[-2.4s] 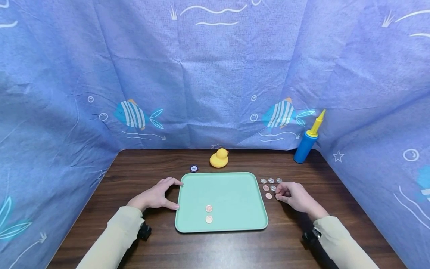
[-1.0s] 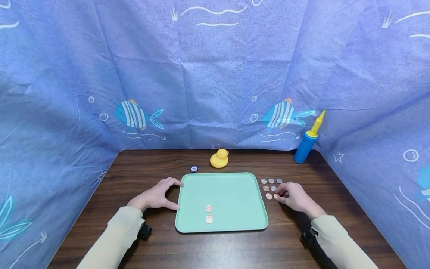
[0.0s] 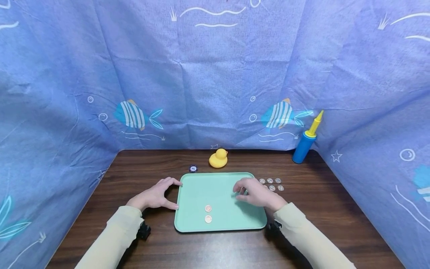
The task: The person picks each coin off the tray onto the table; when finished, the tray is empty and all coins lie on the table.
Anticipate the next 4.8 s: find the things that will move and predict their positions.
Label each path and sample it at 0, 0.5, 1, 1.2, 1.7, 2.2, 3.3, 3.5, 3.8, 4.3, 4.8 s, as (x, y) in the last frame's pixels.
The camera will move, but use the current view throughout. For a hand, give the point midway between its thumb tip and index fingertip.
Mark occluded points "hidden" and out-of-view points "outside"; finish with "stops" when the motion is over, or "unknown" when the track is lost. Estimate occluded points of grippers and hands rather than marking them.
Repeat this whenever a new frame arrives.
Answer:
copper coin: (208, 208) (208, 208) (208, 208) (208, 208) (208, 208) (219, 202) (269, 193) (275, 195) (280, 197) stops
right hand: (235, 196) (213, 206) (204, 212) (204, 212) (207, 211) (218, 205) (267, 195) (275, 197) (281, 200) stops

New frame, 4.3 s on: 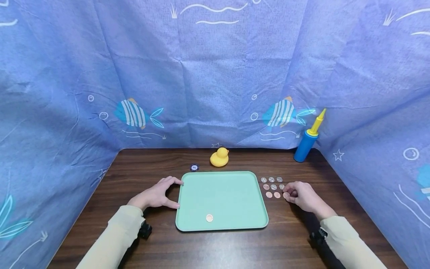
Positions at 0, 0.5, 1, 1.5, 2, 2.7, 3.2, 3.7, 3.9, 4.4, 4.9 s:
copper coin: (210, 217) (210, 217) (210, 217) (210, 217) (210, 217) (209, 216) (208, 215) (211, 212) (219, 204) (242, 192) (266, 192)
right hand: (286, 198) (285, 197) (284, 194) (256, 195) (219, 212) (204, 216) (206, 217) (210, 214) (218, 208) (242, 195) (266, 193)

